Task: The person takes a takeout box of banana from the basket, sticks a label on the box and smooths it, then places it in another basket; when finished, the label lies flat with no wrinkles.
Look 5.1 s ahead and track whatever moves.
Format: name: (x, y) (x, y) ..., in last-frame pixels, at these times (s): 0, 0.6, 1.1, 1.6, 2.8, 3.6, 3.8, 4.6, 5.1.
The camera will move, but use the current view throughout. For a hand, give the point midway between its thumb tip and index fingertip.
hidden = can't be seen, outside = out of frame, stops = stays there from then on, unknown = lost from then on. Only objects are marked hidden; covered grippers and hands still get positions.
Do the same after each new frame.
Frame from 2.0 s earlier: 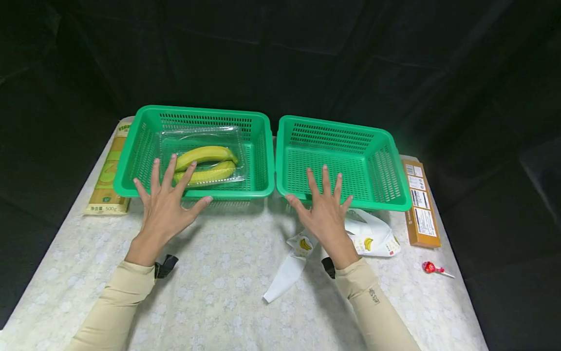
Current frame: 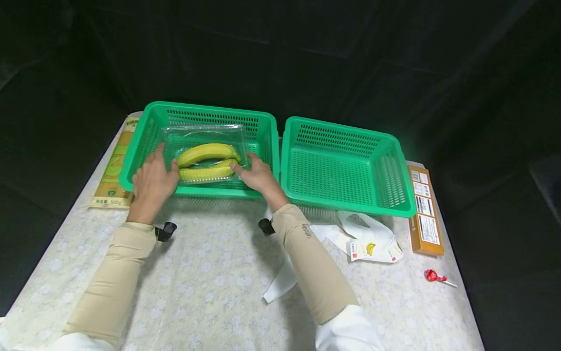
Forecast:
clear plastic takeout box of bananas: (207, 155) (209, 157) (211, 158) (212, 156) (213, 155) (214, 154) (214, 156) (216, 158) (219, 167)
left hand: (184, 150) (182, 148) (183, 153) (180, 151) (177, 153) (177, 153) (177, 153) (180, 157) (184, 162)
right hand: (252, 158) (257, 160) (262, 165) (263, 164) (270, 167) (272, 169) (272, 170) (280, 163) (286, 163)

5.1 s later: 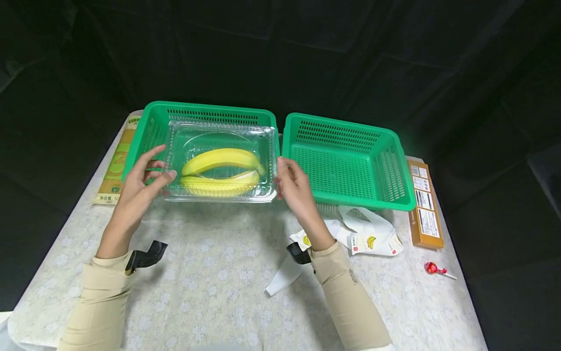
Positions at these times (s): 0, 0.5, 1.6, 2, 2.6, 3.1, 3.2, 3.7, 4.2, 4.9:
clear plastic takeout box of bananas: (221, 163) (222, 172) (222, 179) (222, 186) (224, 192) (226, 201) (226, 201) (227, 212) (228, 222) (229, 240)
left hand: (186, 159) (179, 160) (182, 169) (183, 172) (186, 174) (187, 176) (187, 177) (189, 180) (190, 187) (197, 203)
right hand: (287, 159) (288, 170) (287, 173) (288, 173) (290, 174) (290, 174) (290, 175) (291, 178) (290, 185) (287, 203)

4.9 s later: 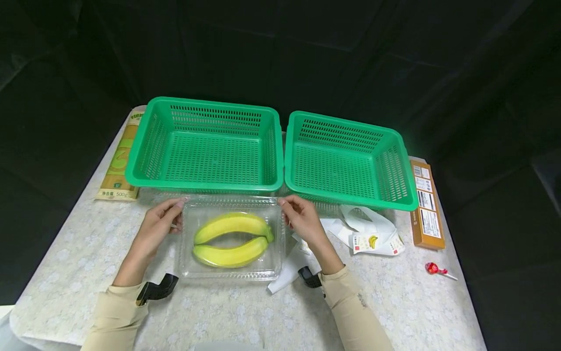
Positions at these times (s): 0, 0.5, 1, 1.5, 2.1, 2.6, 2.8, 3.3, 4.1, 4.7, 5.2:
right hand: (289, 202) (289, 204) (292, 207) (292, 197) (312, 216) (315, 232) (315, 232) (316, 233) (317, 233) (318, 235) (313, 226)

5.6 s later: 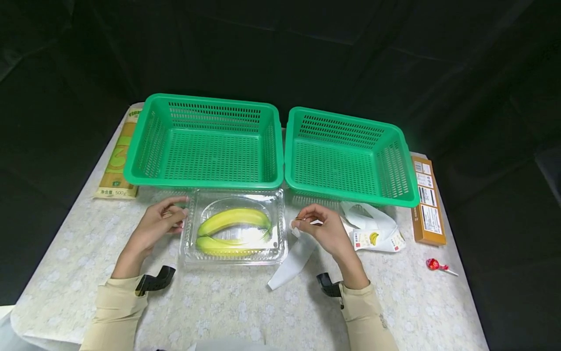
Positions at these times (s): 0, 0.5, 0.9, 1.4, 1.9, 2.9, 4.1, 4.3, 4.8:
white banana sticker label: (295, 229) (268, 216) (247, 219) (244, 218) (242, 221) (240, 216) (240, 219) stops
left hand: (202, 202) (203, 195) (232, 213) (247, 225) (249, 233) (245, 230) (253, 236) (256, 239) (259, 245)
right hand: (305, 219) (279, 208) (255, 211) (252, 211) (249, 209) (250, 208) (251, 208) (253, 208) (258, 208)

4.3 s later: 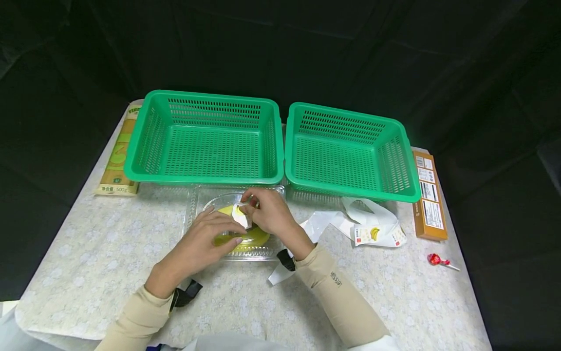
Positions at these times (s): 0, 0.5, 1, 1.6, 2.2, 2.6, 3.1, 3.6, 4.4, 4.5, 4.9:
clear plastic takeout box of bananas: (234, 224) (234, 224) (234, 224) (234, 224) (234, 224) (234, 224) (234, 224) (238, 227) (242, 231) (244, 231) (253, 226)
white banana sticker label: (240, 216) (243, 218) (243, 217) (243, 217) (243, 218) (244, 217) (244, 217) (251, 224) stops
left hand: (256, 235) (259, 241) (256, 222) (256, 215) (254, 212) unknown
right hand: (253, 205) (258, 204) (262, 205) (257, 217) (258, 219) (259, 223) (264, 221) (292, 217) (297, 225) (300, 226) (315, 222)

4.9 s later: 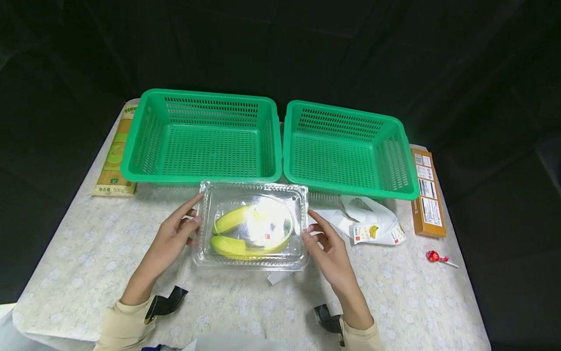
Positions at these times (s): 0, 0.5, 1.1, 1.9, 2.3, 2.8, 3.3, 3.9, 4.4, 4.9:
clear plastic takeout box of bananas: (252, 225) (252, 224) (257, 207) (256, 191) (260, 179) (260, 175) (264, 168) (265, 163) (273, 157) (278, 155)
left hand: (216, 203) (214, 204) (210, 192) (215, 187) (227, 187) (234, 189) (237, 180) (233, 174) (244, 169) (251, 165)
right hand: (314, 221) (318, 220) (328, 206) (321, 200) (324, 202) (323, 201) (327, 192) (327, 188) (332, 177) (336, 175)

